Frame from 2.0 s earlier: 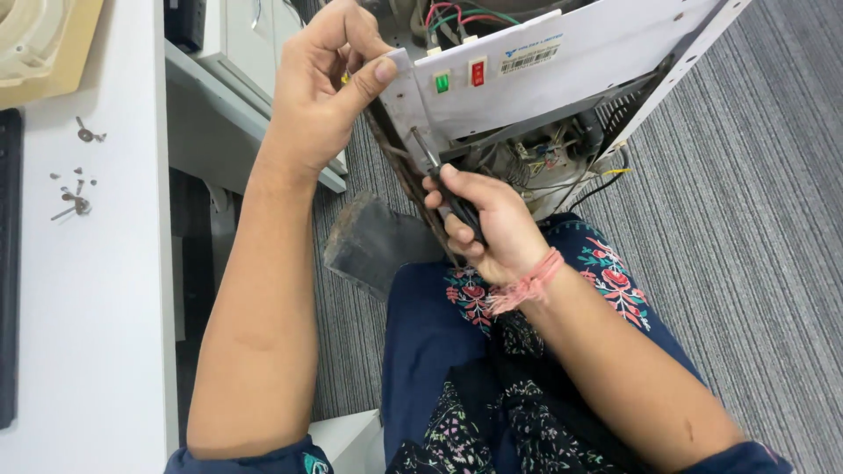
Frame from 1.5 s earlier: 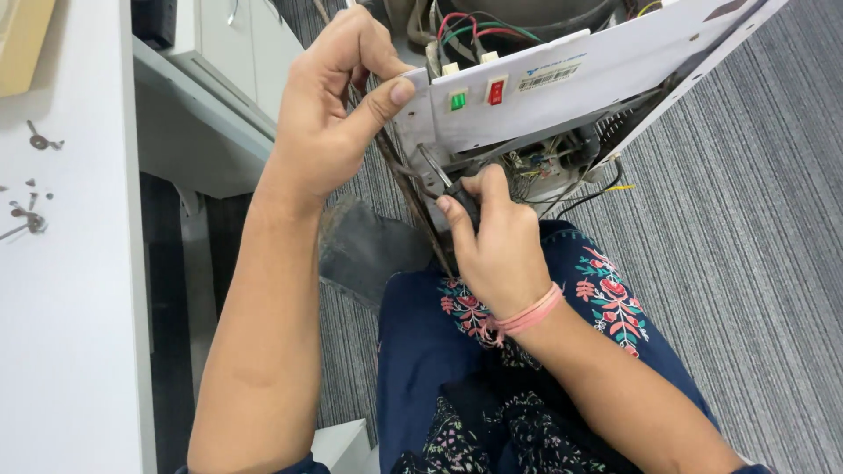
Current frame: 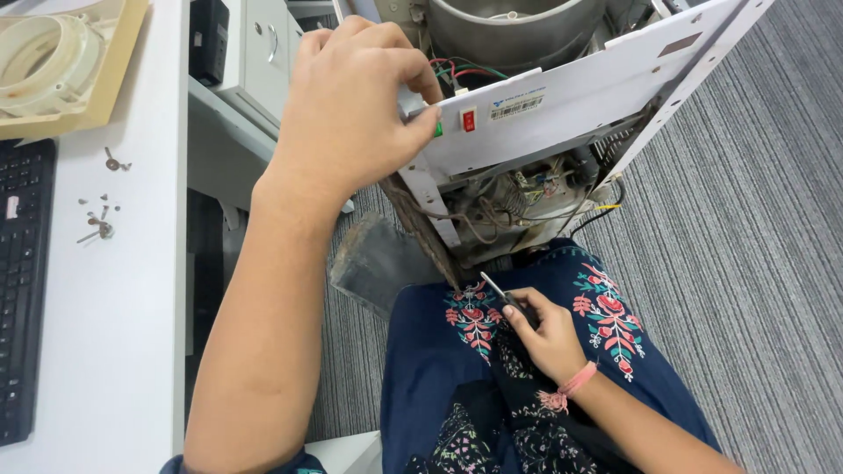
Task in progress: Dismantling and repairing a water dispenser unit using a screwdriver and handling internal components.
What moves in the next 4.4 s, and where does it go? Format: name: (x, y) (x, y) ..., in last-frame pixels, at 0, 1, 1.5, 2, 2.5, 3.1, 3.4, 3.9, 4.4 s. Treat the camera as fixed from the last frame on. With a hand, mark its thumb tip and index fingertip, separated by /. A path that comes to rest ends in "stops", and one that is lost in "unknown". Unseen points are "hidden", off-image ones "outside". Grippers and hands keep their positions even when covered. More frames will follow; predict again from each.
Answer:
black-handled screwdriver: (511, 303) (517, 299) (519, 290) (521, 285) stops
white dispenser panel with switches: (553, 108) (557, 113) (557, 113) (543, 130) (531, 127) (522, 128) (529, 131) (516, 130) (515, 125)
left hand: (435, 113)/(424, 100) (436, 127)/(400, 113) (524, 126)/(521, 57) (699, 52)/outside (677, 31)/(685, 16) (650, 32)/(663, 17) (666, 32)/(680, 14) (708, 43)/(682, 32) (707, 39)/(679, 34)
right hand: (507, 309)/(507, 300) (513, 304)/(513, 295) (515, 293)/(516, 287) (520, 287)/(520, 282) stops

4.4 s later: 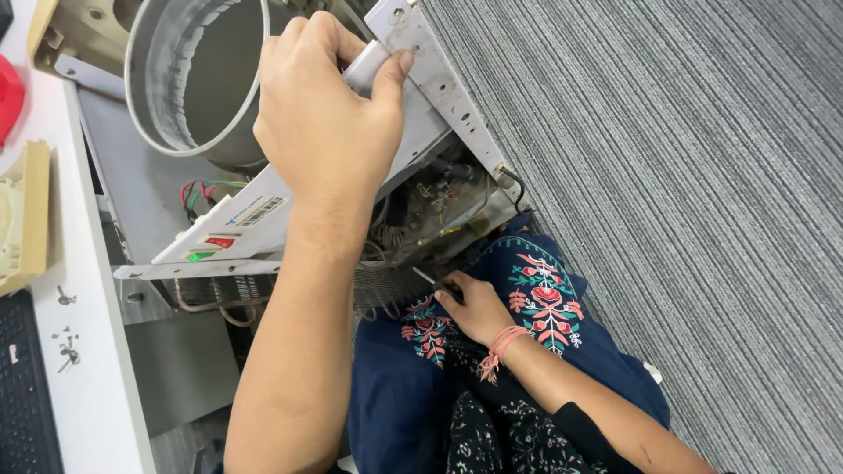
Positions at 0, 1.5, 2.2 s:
black-handled screwdriver: (445, 287) (432, 301) (530, 123)
white dispenser panel with switches: (323, 171) (302, 195) (327, 178)
left hand: (406, 57)/(355, 76) (387, 49)/(348, 76) (392, 57)/(357, 64)
right hand: (438, 293)/(444, 284) (424, 314)/(431, 300) (484, 142)/(483, 114)

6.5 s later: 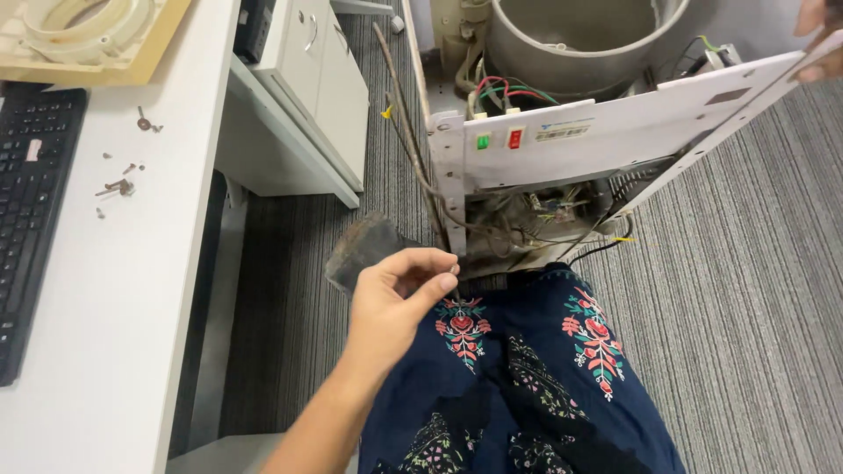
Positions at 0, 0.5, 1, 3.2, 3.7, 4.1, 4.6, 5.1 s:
black-handled screwdriver: hidden hidden hidden hidden hidden hidden (799, 139) (816, 133)
white dispenser panel with switches: hidden hidden hidden (635, 123) (674, 120) (631, 131) (671, 145) (678, 138)
small metal screw: (456, 267) (446, 164) (444, 154) hidden hidden hidden hidden hidden
left hand: (446, 277)/(446, 260) (447, 172)/(435, 162) (451, 164)/(440, 161) (740, 74)/(739, 35) (777, 68)/outside (764, 84)/(775, 12) (792, 100)/(839, 10) (824, 76)/outside

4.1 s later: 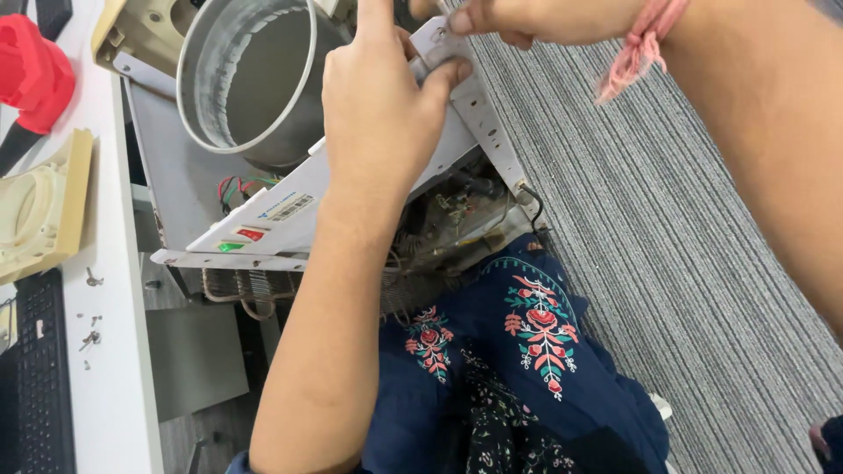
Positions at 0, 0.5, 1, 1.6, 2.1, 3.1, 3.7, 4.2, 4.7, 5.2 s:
black-handled screwdriver: hidden (536, 105) (536, 100) (543, 114) (554, 113) (570, 103) (563, 119) (558, 117) (538, 118) (524, 110)
white dispenser panel with switches: (323, 198) (338, 212) (320, 215) (322, 208) (317, 206) (327, 199) (359, 184) (356, 180) (341, 184) (328, 186)
small metal screw: hidden hidden hidden hidden hidden (509, 93) (502, 94) (499, 84) (485, 87) hidden
left hand: (464, 65)/(402, 3) (488, 77)/outside (469, 60)/outside (479, 50)/(447, 43) (482, 51)/(450, 46) (441, 90)/(438, 58) (446, 93)/(445, 73) (445, 95)/(431, 99) (467, 83)/(426, 88) (465, 68)/(435, 58)
right hand: (484, 21)/(491, 23) (478, 107)/(501, 80) (480, 91)/(498, 87) (495, 91)/(508, 86) (499, 96)/(514, 89) (504, 101)/(522, 89) (505, 105)/(516, 98) (499, 100)/(510, 95) (483, 93)/(497, 91) (475, 82)/(499, 91)

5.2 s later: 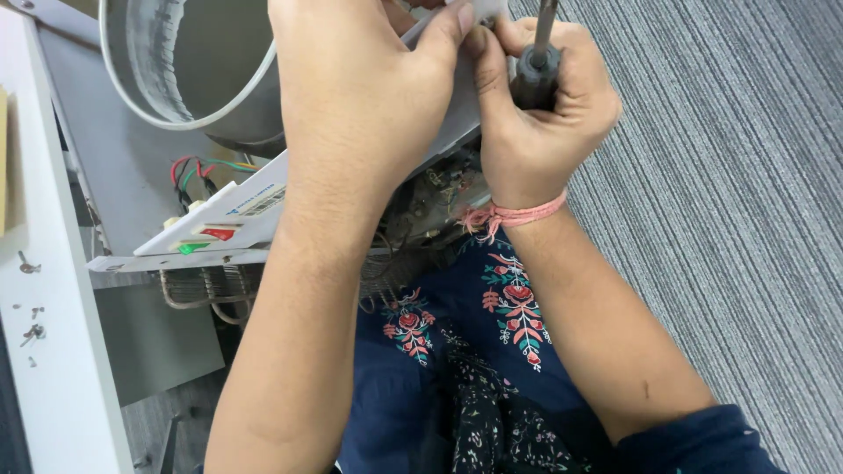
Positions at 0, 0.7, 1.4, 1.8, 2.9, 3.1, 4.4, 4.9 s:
black-handled screwdriver: (537, 68) (559, 42) (526, 32) (547, 34) (526, 89) (565, 45) (520, 109) (530, 91)
white dispenser panel with switches: (303, 178) (288, 211) (288, 207) (284, 211) (273, 213) (263, 204) (279, 214) (279, 215)
left hand: (467, 15)/(428, 3) (461, 9)/(424, 15) (454, 17)/outside (453, 21)/outside (447, 31)/outside (447, 35)/outside (454, 33)/(425, 27) (445, 37)/(421, 35)
right hand: (476, 34)/(506, 44) (483, 15)/(496, 51) (484, 45)/(498, 31) (469, 46)/(484, 40) (492, 60)/(481, 56) (473, 64)/(493, 59) (482, 61)/(503, 50) (473, 55)/(505, 68)

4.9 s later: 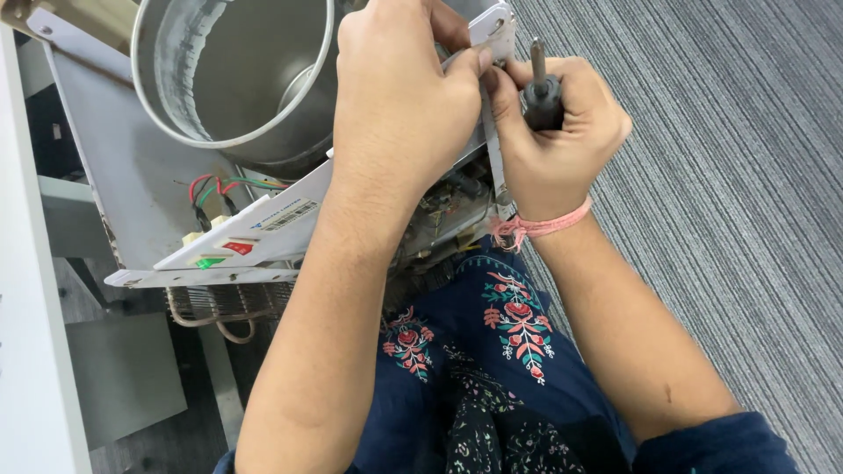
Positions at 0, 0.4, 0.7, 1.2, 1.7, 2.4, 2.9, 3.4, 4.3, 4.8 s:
black-handled screwdriver: (541, 96) (541, 78) (562, 79) (552, 87) (562, 94) (563, 71) (555, 94) (559, 101) (545, 151) (552, 156)
left hand: (474, 50)/(454, 47) (475, 48)/(456, 42) (474, 51)/(453, 38) (478, 46)/(456, 26) (480, 44)/(462, 17) (477, 49)/(461, 13) (478, 43)/(465, 3) (477, 43)/outside (477, 48)/(473, 2) (489, 49)/(486, 5)
right hand: (493, 66)/(520, 77) (488, 58)/(515, 86) (492, 60)/(516, 67) (481, 67)/(512, 69) (489, 72)/(509, 69) (481, 65)/(512, 74) (488, 68)/(508, 66) (488, 77)/(509, 65) (535, 173)/(568, 107) (550, 179)/(569, 140)

